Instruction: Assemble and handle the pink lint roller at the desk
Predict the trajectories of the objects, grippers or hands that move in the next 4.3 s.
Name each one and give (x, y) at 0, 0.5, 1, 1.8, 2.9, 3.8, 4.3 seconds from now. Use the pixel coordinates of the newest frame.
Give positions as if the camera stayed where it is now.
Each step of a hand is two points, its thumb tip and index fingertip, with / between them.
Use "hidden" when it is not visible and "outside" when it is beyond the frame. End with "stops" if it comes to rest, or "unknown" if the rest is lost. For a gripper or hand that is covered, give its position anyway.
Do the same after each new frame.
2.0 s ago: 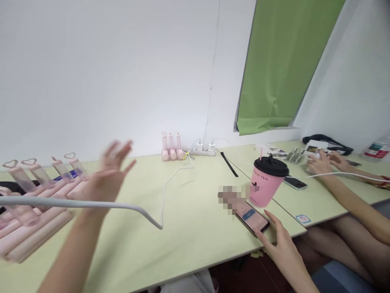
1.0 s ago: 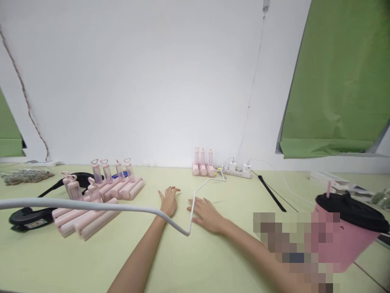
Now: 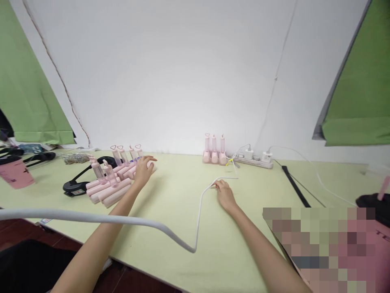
pink lint roller frame: (115, 190) (115, 190) (115, 190) (214, 176) (193, 176) (205, 188) hidden
translucent lint roller handle: (111, 175) (111, 175) (110, 174) (198, 176) (184, 180) (193, 189) hidden
white adhesive roll: (118, 195) (118, 195) (118, 195) (221, 176) (198, 175) (210, 185) (208, 182)
translucent pink roller cover: (118, 195) (118, 195) (118, 195) (224, 177) (229, 175) (230, 184) (230, 184)
pink handle end cap: (106, 164) (106, 164) (105, 164) (185, 175) hidden hidden hidden
left hand: (152, 163)/(156, 161) (179, 164)/(179, 156) (106, 177)/(108, 164) (191, 173)/(189, 173) (183, 181)/(183, 179) (195, 189)/(192, 188) (203, 181)/(205, 179)
right hand: (218, 187)/(211, 186) (218, 189)/(211, 187) (215, 189)/(210, 189) (220, 179)/(226, 174) (229, 183)/(231, 172) (205, 183)/(209, 176) (205, 185)/(208, 178)

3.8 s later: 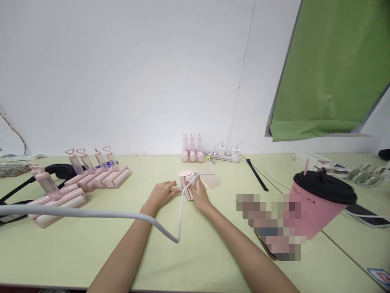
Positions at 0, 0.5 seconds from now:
left hand: (176, 189)/(173, 187) (185, 179)/(186, 177)

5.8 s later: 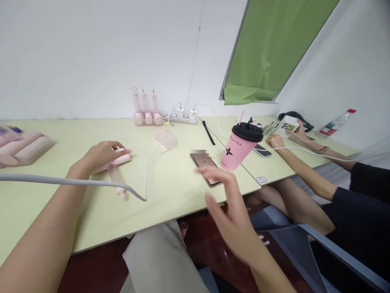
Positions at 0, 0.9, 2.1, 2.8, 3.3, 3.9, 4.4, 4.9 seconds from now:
smartphone: (205, 167) (201, 160) (208, 165) stops
pink lint roller frame: (113, 160) (108, 167) hidden hidden hidden hidden (101, 130) (101, 130)
translucent lint roller handle: (118, 180) (130, 171) hidden hidden hidden hidden (80, 134) (80, 134)
white adhesive roll: (121, 160) (109, 157) (142, 140) (141, 145) (140, 148) (139, 147) (150, 162) (144, 151)
pink handle end cap: (122, 194) (146, 177) hidden hidden hidden hidden (58, 135) (58, 135)
left hand: (131, 148)/(123, 150) (121, 156)/(115, 154) unknown
right hand: (204, 198)/(200, 177) (198, 165)/(209, 158) (134, 141)/(135, 135) (139, 139)/(138, 135) (139, 142)/(136, 137) (143, 141)/(133, 135) (174, 137)/(168, 128) (150, 149)/(148, 144)

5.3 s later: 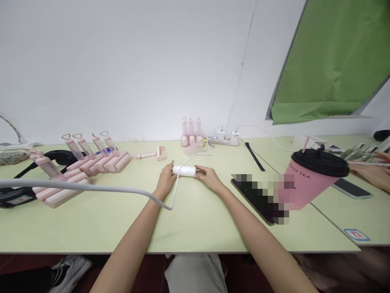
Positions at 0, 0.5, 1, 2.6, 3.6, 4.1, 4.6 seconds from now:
pink lint roller frame: (160, 153) (160, 153) (166, 152) (195, 176) (195, 167) (201, 171) (208, 175)
translucent lint roller handle: (148, 155) (148, 155) (157, 155) (171, 183) (138, 174) (167, 163) (173, 172)
white adhesive roll: (184, 171) (188, 168) (195, 159) stops
pink handle end cap: (138, 156) (138, 156) hidden hidden hidden (178, 173) (181, 185)
left hand: (178, 175)/(175, 162) (174, 169)/(169, 157) (160, 158)/(156, 158) (185, 178)/(185, 178) (140, 177)/(138, 182) (168, 152)/(169, 158) (179, 162)/(174, 168)
right hand: (194, 177)/(193, 167) (199, 174)/(199, 165) (199, 172)/(197, 160) (190, 170)/(192, 179) (197, 163)/(196, 165) (196, 168)/(197, 160) (179, 187)/(184, 193)

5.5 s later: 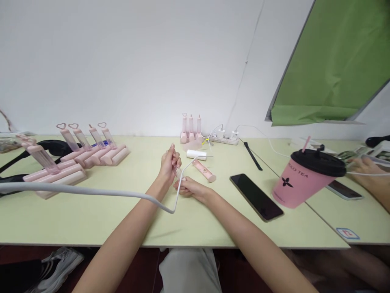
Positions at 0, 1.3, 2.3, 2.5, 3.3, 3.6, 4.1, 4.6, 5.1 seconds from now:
translucent lint roller handle: (174, 163) (177, 155) (162, 152) (156, 154) (154, 160) stops
white adhesive roll: (196, 155) (196, 155) (196, 155) (196, 155) (180, 157) (172, 158) (190, 168) (188, 168) (186, 168)
pink handle end cap: (179, 181) (183, 171) (185, 178) (188, 172) (190, 168) hidden hidden hidden hidden
left hand: (175, 143)/(173, 156) (180, 146)/(170, 137) (169, 154)/(165, 163) (163, 156)/(156, 156) (169, 161)/(165, 151) (172, 159)/(169, 149) (179, 170)/(179, 165) (178, 175)/(175, 166) (179, 175)/(174, 166)
right hand: (172, 187)/(184, 188) (181, 176)/(181, 179) (184, 180)/(185, 184) (185, 176)/(189, 174) unknown

